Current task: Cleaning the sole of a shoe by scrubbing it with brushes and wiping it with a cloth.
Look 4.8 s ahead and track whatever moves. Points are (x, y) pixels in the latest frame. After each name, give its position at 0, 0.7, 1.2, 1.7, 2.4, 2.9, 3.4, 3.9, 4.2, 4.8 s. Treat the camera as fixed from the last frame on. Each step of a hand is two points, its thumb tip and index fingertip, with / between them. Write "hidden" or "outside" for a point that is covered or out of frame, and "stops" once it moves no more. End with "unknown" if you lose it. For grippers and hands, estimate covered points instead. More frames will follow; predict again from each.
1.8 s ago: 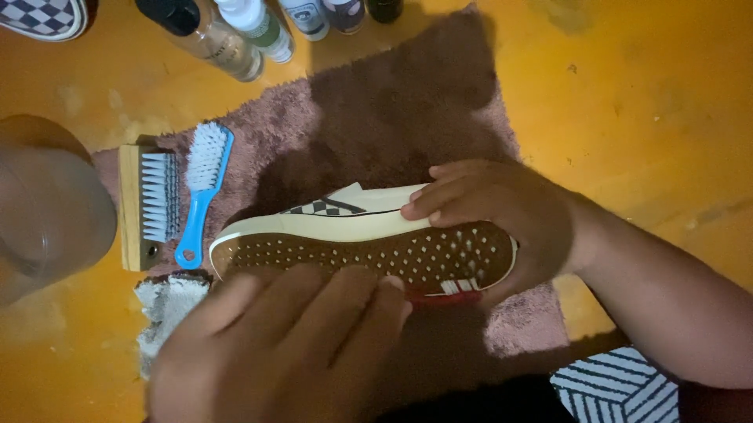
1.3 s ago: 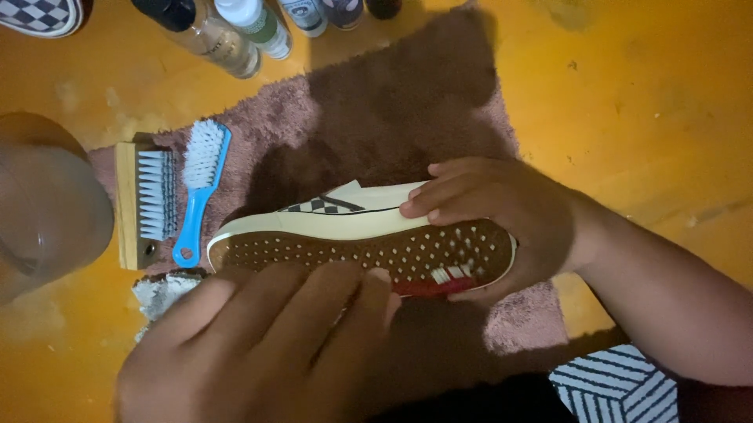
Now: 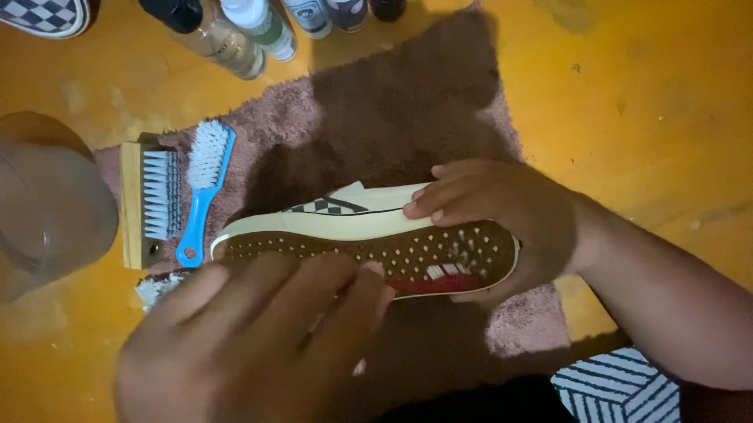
red toothbrush: (400, 288) (380, 272) (373, 262) (361, 260) (379, 254) (395, 261) (404, 272) (412, 270) (425, 276) (435, 289)
left hand: (357, 295)/(370, 279) (309, 269)/(341, 269) (329, 246)/(335, 273) (317, 234)/(320, 278) (340, 233)/(332, 268) (346, 231)/(344, 277) (368, 250)/(359, 287) (381, 250)/(363, 284) (384, 264)/(384, 282) (420, 271)/(393, 300)

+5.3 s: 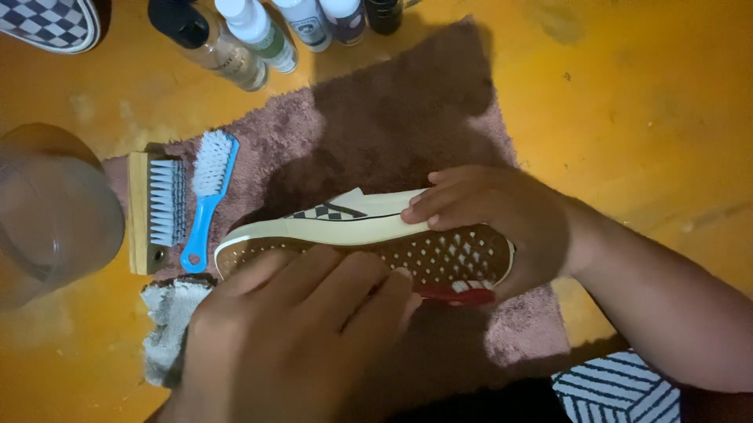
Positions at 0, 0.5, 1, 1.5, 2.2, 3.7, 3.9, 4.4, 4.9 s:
checkered slip-on shoe with brown sole: (365, 244) (364, 249) (364, 245) (366, 244) (366, 232) (366, 226) (375, 220) (407, 253) (422, 243)
red toothbrush: (426, 293) (439, 303) (431, 288) (445, 285) (428, 261) (411, 262) (418, 272) (391, 275) (410, 297)
left hand: (403, 268)/(383, 302) (408, 281)/(409, 297) (396, 266)/(394, 282) (417, 270)/(416, 281) (388, 259)/(391, 262) (385, 263)/(372, 255) (398, 258)/(364, 283) (364, 268)/(334, 284) (379, 285)/(356, 306)
right hand: (474, 305)/(426, 226) (479, 301)/(430, 226) (458, 310)/(415, 237) (468, 314)/(434, 225) (458, 310)/(426, 225) stops

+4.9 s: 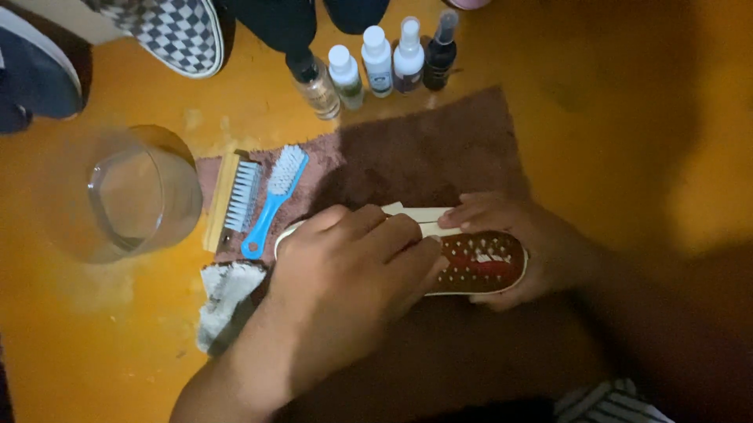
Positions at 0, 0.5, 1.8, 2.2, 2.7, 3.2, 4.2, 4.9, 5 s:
checkered slip-on shoe with brown sole: (453, 249) (450, 254) (438, 259) (445, 260) (454, 262) (460, 262) (458, 253) (448, 255) (448, 255)
red toothbrush: (455, 262) (456, 264) (446, 244) (452, 243) (460, 255) (465, 263) (461, 269) (448, 265) (447, 275)
left hand: (435, 251)/(414, 267) (445, 253)/(419, 255) (423, 236)/(408, 246) (414, 230)/(408, 248) (446, 248)/(422, 253) (450, 254)/(428, 259) (449, 255)/(414, 273) (431, 252)/(408, 265) (435, 255)/(402, 278)

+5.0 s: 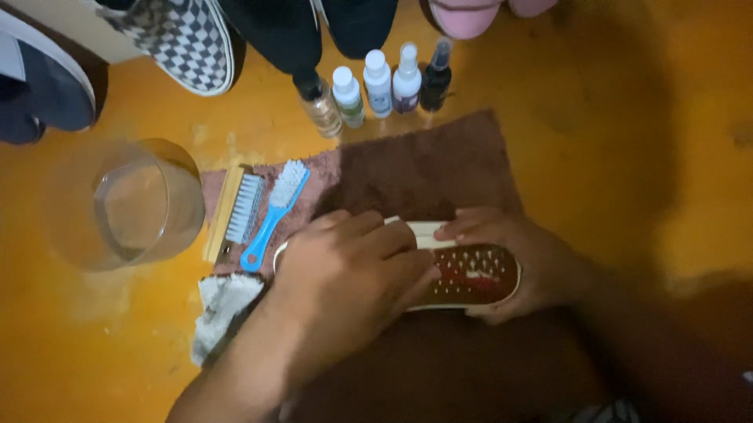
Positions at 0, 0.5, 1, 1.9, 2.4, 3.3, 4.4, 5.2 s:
checkered slip-on shoe with brown sole: (447, 264) (418, 271) (417, 270) (413, 271) (403, 270) (400, 267) (379, 257) (396, 261)
red toothbrush: (447, 275) (428, 249) (423, 256) (420, 256) (348, 202) (355, 198) stops
small white-gray cloth: (222, 311) (222, 311) (222, 311) (222, 311) (222, 311) (222, 311) (510, 256) (506, 244)
left hand: (435, 256)/(404, 278) (412, 233)/(387, 246) (410, 244)/(389, 249) (402, 238)/(378, 255) (314, 214)/(327, 193) (265, 269)/(241, 233) (470, 284)/(502, 261) (489, 290)/(518, 261)
right hand: (472, 321)/(457, 240) (474, 320)/(461, 236) (476, 316)/(464, 235) (473, 315)/(463, 235) (475, 317)/(462, 238) (475, 320)/(461, 239) (476, 308)/(461, 249) (478, 303)/(443, 250)

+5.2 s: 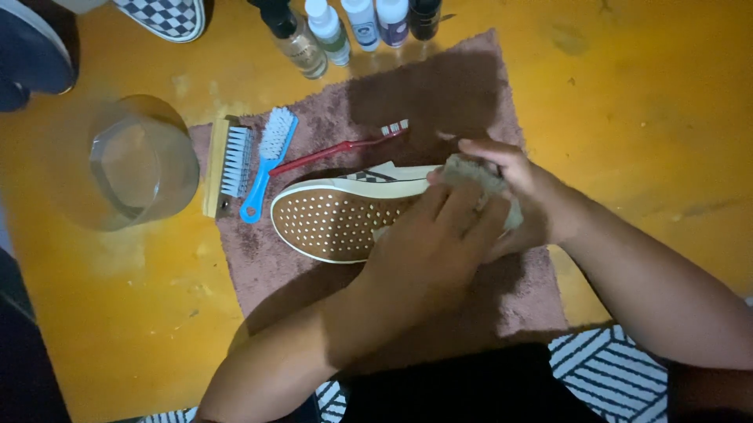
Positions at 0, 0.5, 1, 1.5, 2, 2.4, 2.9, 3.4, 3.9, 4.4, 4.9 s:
checkered slip-on shoe with brown sole: (386, 209) (367, 207) (366, 206) (369, 207) (375, 208) (377, 210) (367, 209) (364, 208) (366, 209) (382, 215) (391, 214)
small white-gray cloth: (480, 188) (450, 185) (445, 190) (460, 191) (466, 192) (472, 199) (455, 196) (444, 200) (448, 202) (468, 206) (384, 294)
left hand: (476, 233)/(505, 203) (441, 232)/(467, 193) (436, 224)/(456, 185) (455, 230)/(468, 195) (466, 230)/(477, 201) (471, 245)/(479, 218) (445, 235)/(458, 205) (447, 227)/(442, 226) (446, 238)/(448, 201) (465, 244)/(472, 222) (375, 322)/(390, 304)
right hand: (469, 246)/(434, 195) (477, 261)/(463, 145) (469, 260)/(454, 149) (468, 255)/(454, 150) (473, 259)/(459, 151) (476, 262)/(457, 153) (472, 258)/(454, 151) (471, 261)/(447, 159) (475, 262)/(455, 157) (470, 265)/(447, 157) (464, 254)/(445, 152)

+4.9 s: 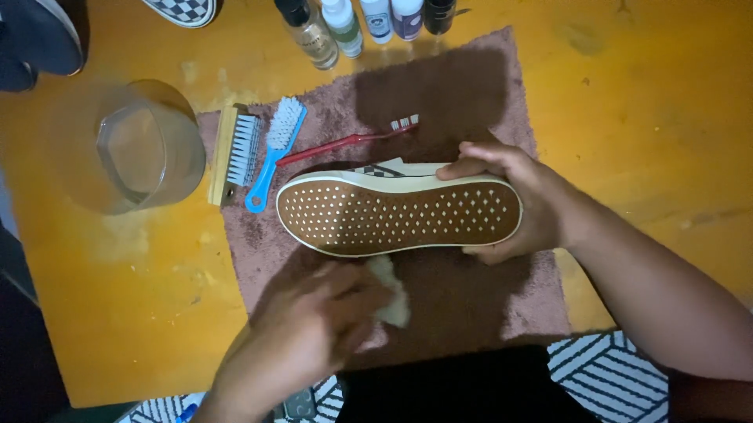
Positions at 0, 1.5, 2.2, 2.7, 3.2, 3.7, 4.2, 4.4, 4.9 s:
checkered slip-on shoe with brown sole: (399, 210) (400, 209) (415, 188) (408, 191) stops
small white-gray cloth: (389, 290) (281, 284) stops
blue scrub brush with white bristles: (274, 153) (279, 142) (442, 206) (470, 216) (454, 198) (454, 206) (471, 210) (460, 201) (471, 221)
left hand: (380, 318)/(395, 300) (266, 181)/(255, 154) (425, 235)/(423, 199) (420, 232)/(450, 210) (423, 218)/(432, 199) (446, 205)/(406, 265) (440, 235)/(451, 211) (441, 221)/(440, 201) (440, 233)/(453, 219)

